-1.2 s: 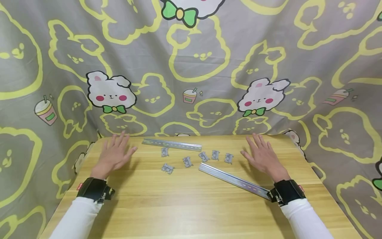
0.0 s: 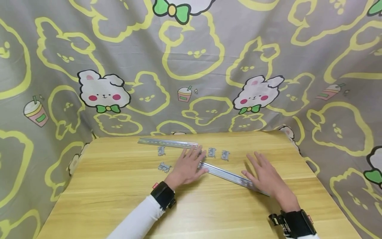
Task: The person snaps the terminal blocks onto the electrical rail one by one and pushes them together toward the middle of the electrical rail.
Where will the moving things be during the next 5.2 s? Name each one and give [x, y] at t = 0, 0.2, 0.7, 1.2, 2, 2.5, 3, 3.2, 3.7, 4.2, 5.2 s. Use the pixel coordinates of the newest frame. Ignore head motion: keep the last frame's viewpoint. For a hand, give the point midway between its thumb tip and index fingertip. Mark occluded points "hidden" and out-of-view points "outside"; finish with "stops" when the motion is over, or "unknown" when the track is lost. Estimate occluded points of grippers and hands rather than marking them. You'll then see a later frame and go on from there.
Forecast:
silver metal DIN rail: [232, 177] [232, 177] [232, 177] [229, 177] [208, 180] [189, 177] [183, 174] stops
small gray terminal block: [164, 167] [164, 167] [164, 167] [164, 167] [164, 167] [164, 167] [164, 167] [164, 167] [164, 167] [164, 167] [143, 160]
left hand: [207, 161] [213, 166] [213, 171] [211, 172] [190, 179] [172, 179] [166, 176] [166, 175] [165, 176] [165, 175] [156, 177]
right hand: [247, 164] [245, 170] [245, 180] [245, 184] [226, 183] [207, 179] [200, 175] [200, 174] [199, 174] [199, 174] [156, 163]

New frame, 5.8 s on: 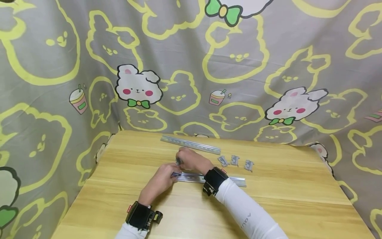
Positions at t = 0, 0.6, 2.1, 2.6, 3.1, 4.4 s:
small gray terminal block: [178, 161] [192, 160] [252, 181] [246, 180] [233, 179] [209, 177]
right hand: [179, 165] [190, 163] [251, 182] [245, 182] [232, 180] [209, 178]

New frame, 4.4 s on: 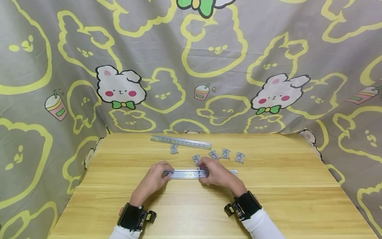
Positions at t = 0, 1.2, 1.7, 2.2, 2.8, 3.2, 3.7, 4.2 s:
small gray terminal block: [240, 157] hidden [240, 156] [239, 157] [242, 163] [241, 171] stops
right hand: [199, 174] [219, 156] [237, 155] [237, 158] [241, 164] [242, 171] [242, 174] [240, 175]

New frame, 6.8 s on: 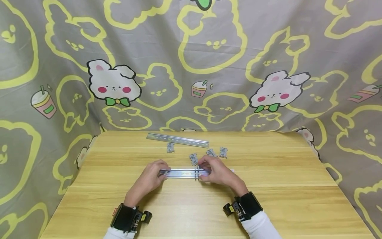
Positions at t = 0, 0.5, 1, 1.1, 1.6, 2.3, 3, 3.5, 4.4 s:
small gray terminal block: [211, 153] [211, 153] [210, 154] [211, 154] [209, 154] [224, 162] [236, 169] [236, 171] [229, 172]
right hand: [199, 173] [202, 169] [211, 158] [211, 158] [208, 158] [224, 164] [237, 170] [238, 173] [231, 173]

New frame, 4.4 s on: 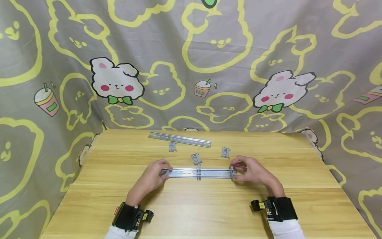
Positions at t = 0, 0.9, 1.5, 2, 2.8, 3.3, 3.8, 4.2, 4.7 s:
small gray terminal block: [232, 172] [208, 172] [202, 172] [201, 173] [201, 173] [201, 170] [200, 168] stops
left hand: [171, 174] [171, 175] [171, 174] [171, 175] [171, 175] [171, 173] [171, 169] [171, 168] [162, 144]
right hand: [233, 174] [209, 174] [203, 173] [201, 174] [223, 177] [222, 174] [221, 171] [222, 170] [214, 150]

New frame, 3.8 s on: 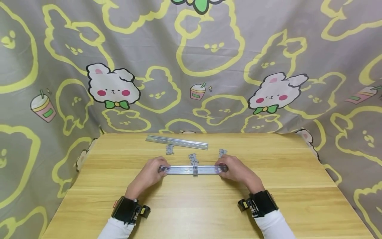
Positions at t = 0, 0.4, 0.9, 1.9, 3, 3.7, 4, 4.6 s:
silver metal DIN rail: [177, 142] [177, 142] [177, 142] [179, 142] [188, 151] [198, 180] [200, 186] [199, 187]
left hand: [168, 172] [168, 171] [159, 147] [158, 140] [162, 150] [171, 183] [173, 190] [172, 189]
right hand: [218, 172] [218, 172] [211, 152] [203, 150] [213, 155] [228, 182] [230, 188] [229, 189]

